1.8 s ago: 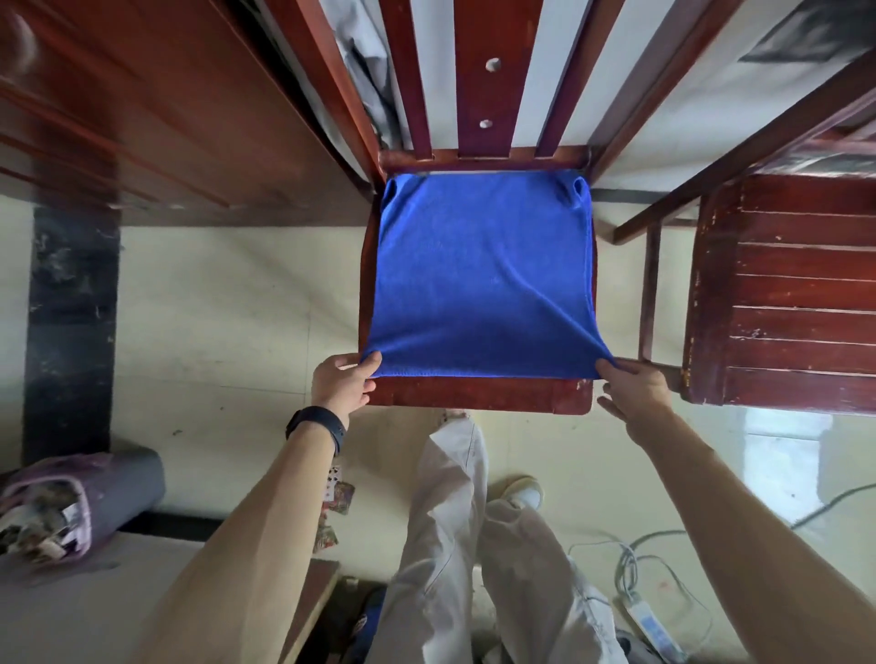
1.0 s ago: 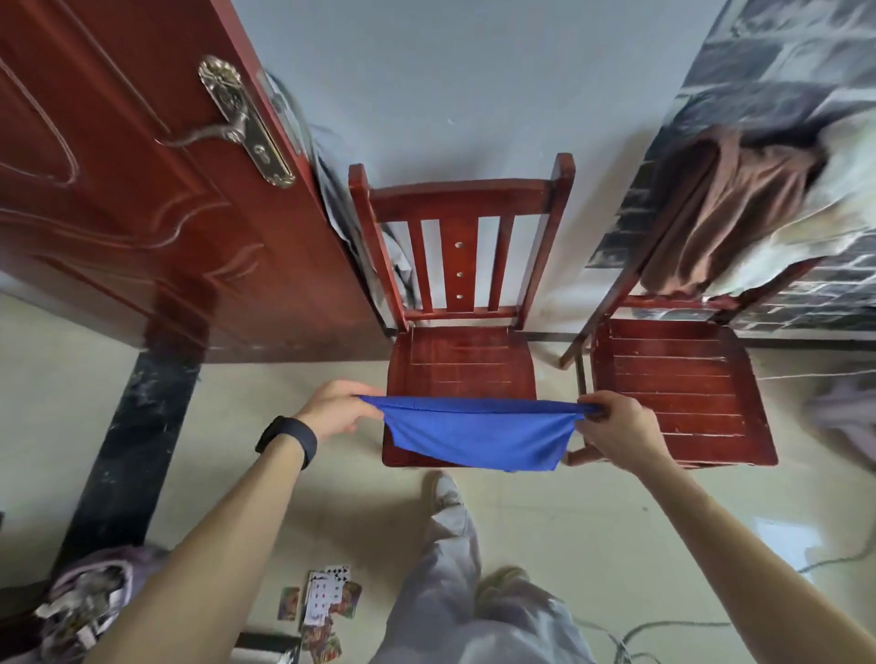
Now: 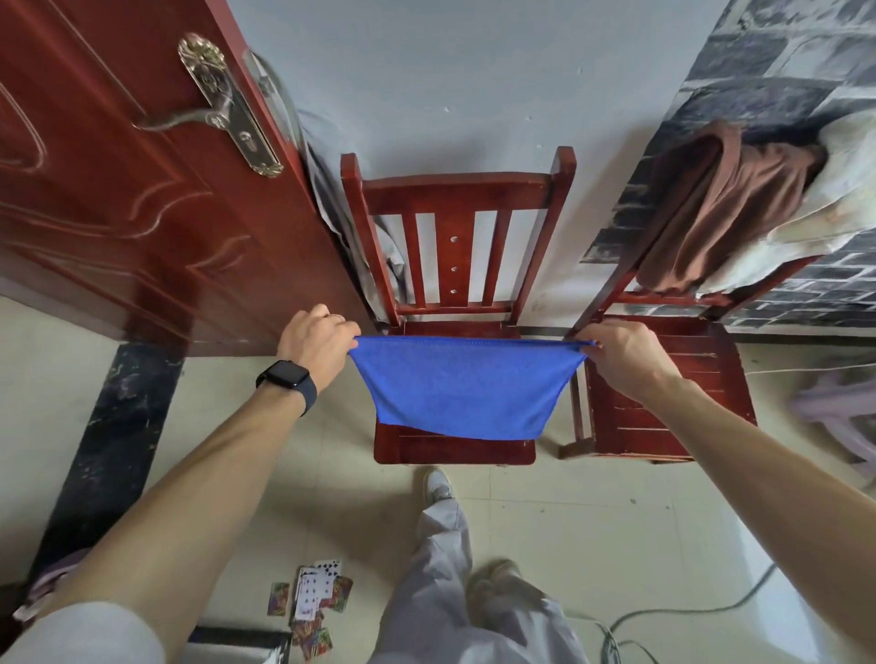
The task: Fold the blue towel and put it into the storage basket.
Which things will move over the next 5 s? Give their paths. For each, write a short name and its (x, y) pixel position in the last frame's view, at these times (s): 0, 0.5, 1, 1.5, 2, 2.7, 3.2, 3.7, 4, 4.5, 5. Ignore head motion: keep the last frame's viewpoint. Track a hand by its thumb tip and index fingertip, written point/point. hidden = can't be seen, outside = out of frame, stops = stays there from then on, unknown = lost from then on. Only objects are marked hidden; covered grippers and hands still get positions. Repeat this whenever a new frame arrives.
blue towel: (465, 385) (460, 318) (452, 415) (454, 401) (455, 399) (456, 399) (454, 400) (487, 389) (489, 387) (486, 391) (484, 440)
left hand: (350, 337)/(347, 338) (357, 327)/(352, 326) (373, 453)/(370, 453) (384, 393)/(381, 394) (391, 368)/(387, 369) (412, 383)/(404, 365) (422, 395)/(406, 373) (484, 362)/(506, 343) (471, 421)/(461, 402) (462, 447)/(457, 453) (439, 489)/(445, 486)
right hand: (586, 347)/(580, 340) (568, 326)/(566, 322) (544, 472)/(543, 470) (522, 404)/(525, 407) (517, 370)/(516, 368) (484, 388)/(493, 374) (486, 401)/(503, 378) (496, 477)/(520, 453) (528, 454)/(540, 452) (531, 454)/(534, 459) (523, 511)/(513, 503)

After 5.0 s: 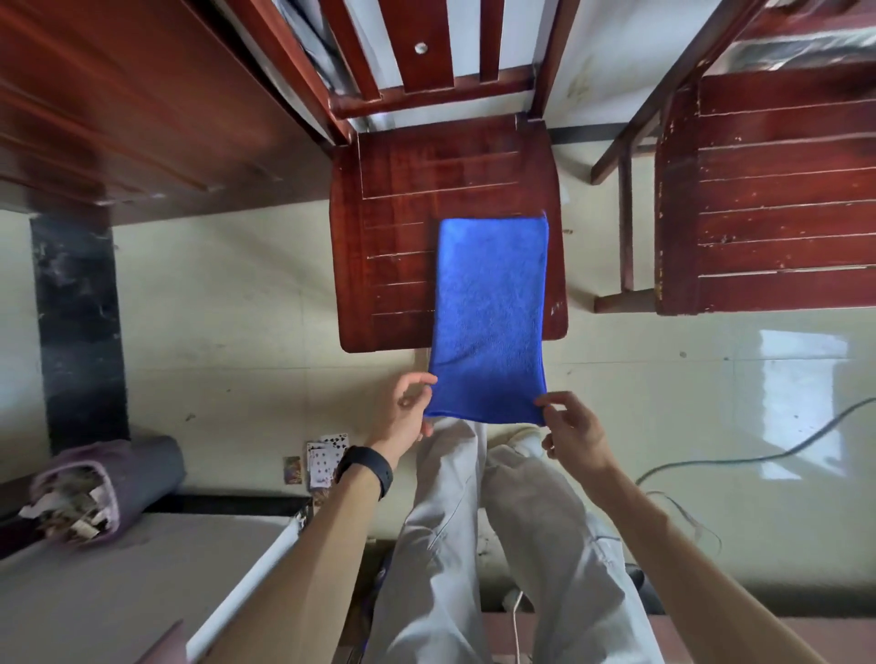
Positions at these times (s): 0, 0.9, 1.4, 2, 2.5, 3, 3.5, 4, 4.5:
blue towel: (490, 318) (490, 266) (488, 263) (489, 266) (490, 269) (497, 268) (584, 235) hidden hidden
left hand: (425, 392)/(435, 386) (438, 222)/(437, 247) (443, 216)/(426, 232) (475, 274)/(456, 231) (440, 267)/(432, 263) (449, 262)/(448, 253) (505, 212)/(522, 174) unknown
right hand: (550, 413)/(535, 405) (546, 216)/(548, 232) (543, 214)/(555, 228) (493, 272)/(526, 240) (531, 263)/(547, 262) (536, 273)/(542, 257) (663, 238)/(672, 195) unknown

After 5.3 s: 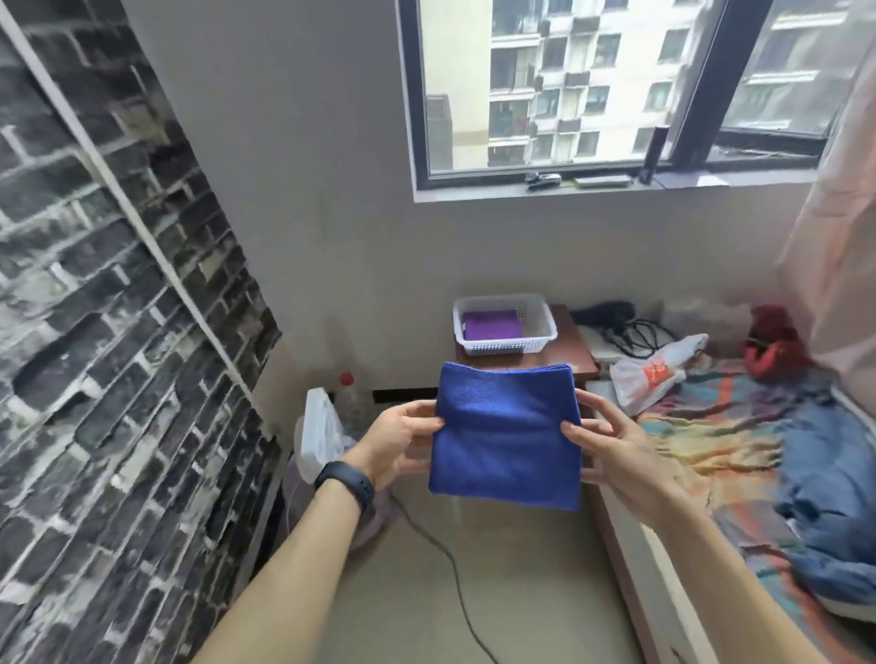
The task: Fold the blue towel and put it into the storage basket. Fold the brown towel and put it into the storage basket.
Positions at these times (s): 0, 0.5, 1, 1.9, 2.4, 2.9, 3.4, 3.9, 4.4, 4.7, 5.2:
blue towel: (506, 434) (541, 338) (522, 311) (495, 309) (493, 301) (493, 301) (493, 301) hidden hidden hidden hidden
left hand: (444, 424)/(452, 410) (494, 338)/(500, 331) (489, 317)/(496, 314) (469, 311)/(462, 311) (490, 327)/(478, 312) (490, 332)/(478, 312) (465, 325)/(456, 328) (418, 461)/(393, 467) outside outside unknown
right hand: (561, 427)/(562, 393) (576, 334)/(577, 316) (545, 309)/(544, 302) (516, 312)/(517, 311) (501, 325)/(504, 315) (499, 323)/(501, 314) (486, 290)/(475, 294) (425, 366)/(413, 376) (328, 640)/outside outside outside

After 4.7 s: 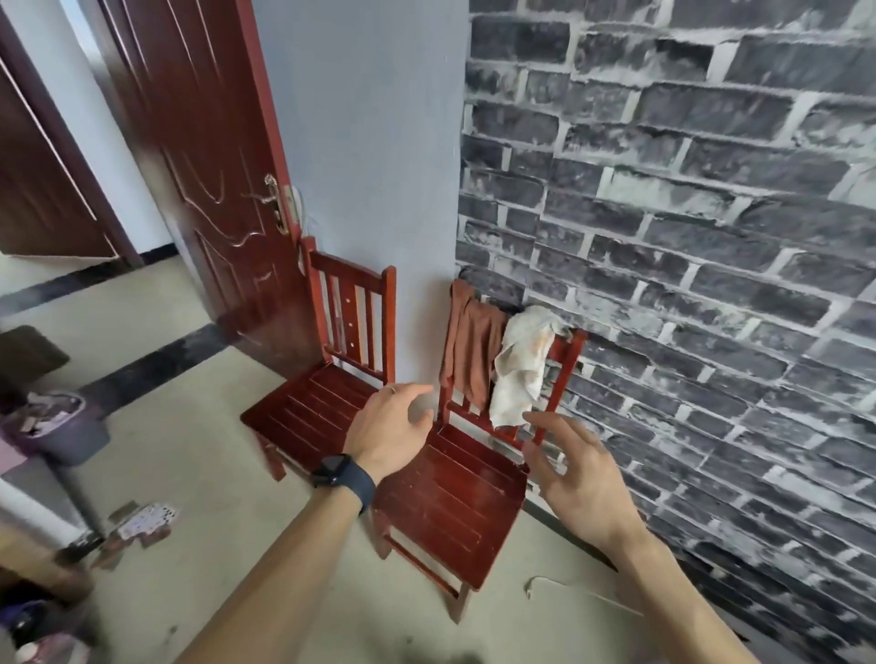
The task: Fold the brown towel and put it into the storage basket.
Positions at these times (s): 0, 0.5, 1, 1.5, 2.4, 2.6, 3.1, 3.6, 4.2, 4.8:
brown towel: (474, 345) (474, 345) (474, 345) (470, 326) (452, 286) (427, 321) (408, 330) (408, 388) (368, 478) (404, 447)
left hand: (431, 406)/(430, 382) (446, 307)/(446, 295) (468, 293)/(452, 276) (454, 260)/(456, 263) (429, 199)/(436, 199) (389, 220)/(394, 218) (349, 251)/(341, 238) (361, 307)/(352, 305) (326, 375)/(324, 379) (347, 355)/(352, 360)
right hand: (527, 447)/(524, 418) (513, 322)/(521, 309) (518, 336)/(530, 316) (515, 326)/(532, 320) (451, 292)/(447, 301) (465, 300)/(466, 301) (457, 279)/(463, 279) (453, 361)/(443, 364) (417, 465)/(421, 476) (448, 447)/(462, 454)

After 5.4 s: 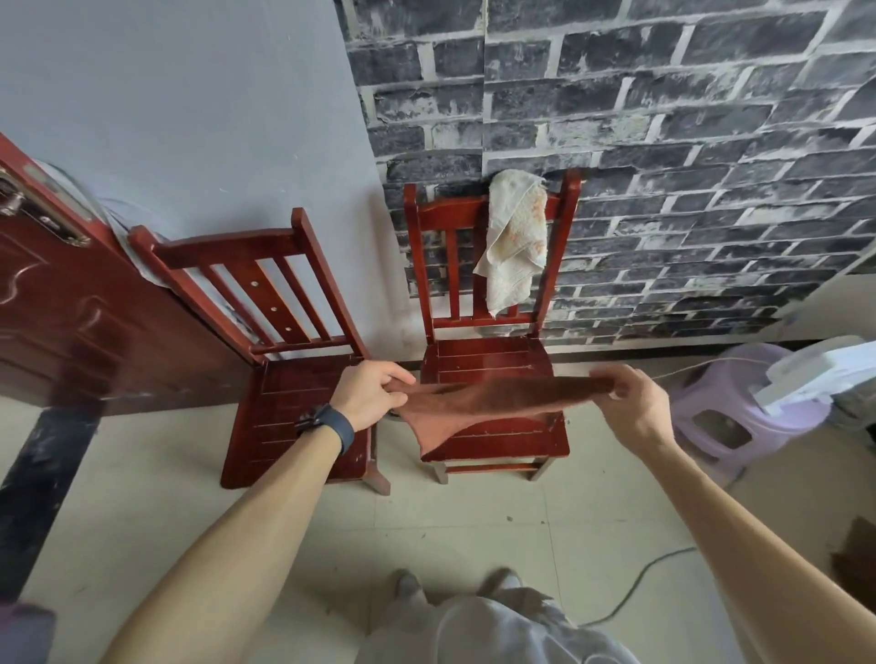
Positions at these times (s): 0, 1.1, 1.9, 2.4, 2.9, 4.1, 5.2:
brown towel: (486, 404) (486, 378) (485, 390) (485, 386) (482, 382) (481, 375) (503, 387)
left hand: (407, 400)/(415, 382) (430, 346)/(421, 349) (437, 430)/(427, 432) (432, 430)/(427, 433) (416, 414)/(415, 420) (423, 414)/(408, 412) (417, 375)/(410, 373)
right hand: (598, 398)/(591, 375) (561, 350)/(554, 344) (543, 435)/(557, 436) (550, 434)/(552, 431) (549, 416)/(548, 414) (551, 411)/(551, 414) (600, 398)/(601, 391)

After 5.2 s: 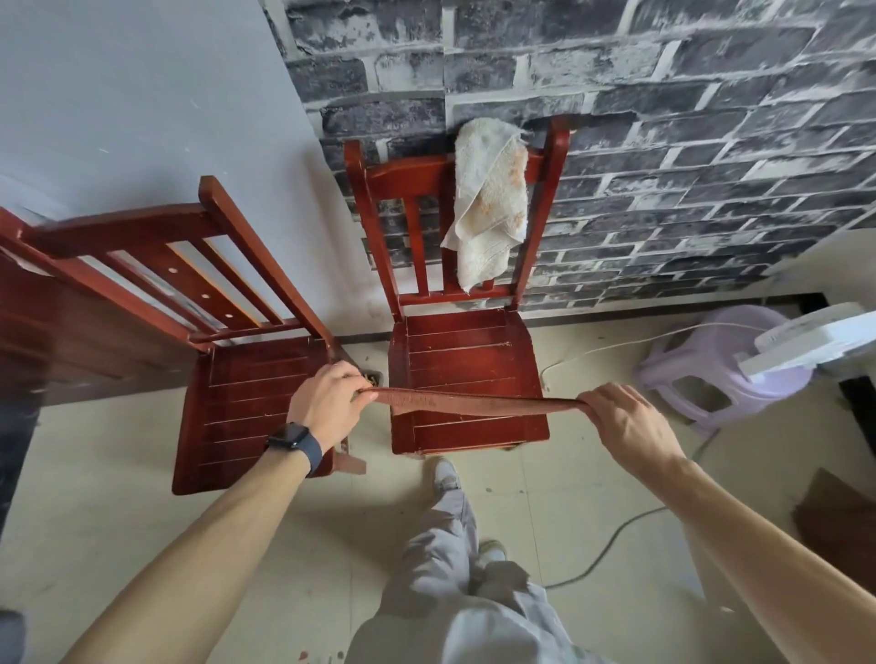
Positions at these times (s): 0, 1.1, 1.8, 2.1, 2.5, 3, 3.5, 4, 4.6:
brown towel: (476, 403) (457, 336) (459, 394) (458, 393) (460, 394) (457, 386) (457, 386) (463, 383) (477, 379)
left hand: (374, 388)/(366, 384) (382, 367)/(381, 365) (394, 394)/(391, 396) (393, 372)/(393, 376) (393, 365)/(389, 371) (410, 377)/(400, 365) (442, 397)/(430, 371) (423, 378)/(427, 359) (489, 363)/(492, 347)
right hand: (589, 410)/(589, 400) (553, 371)/(558, 366) (529, 395)/(531, 397) (522, 364)/(523, 368) (521, 360)/(523, 364) (509, 371)/(519, 369) (481, 390)/(498, 367) (505, 385)/(520, 366) (493, 453)/(503, 455)

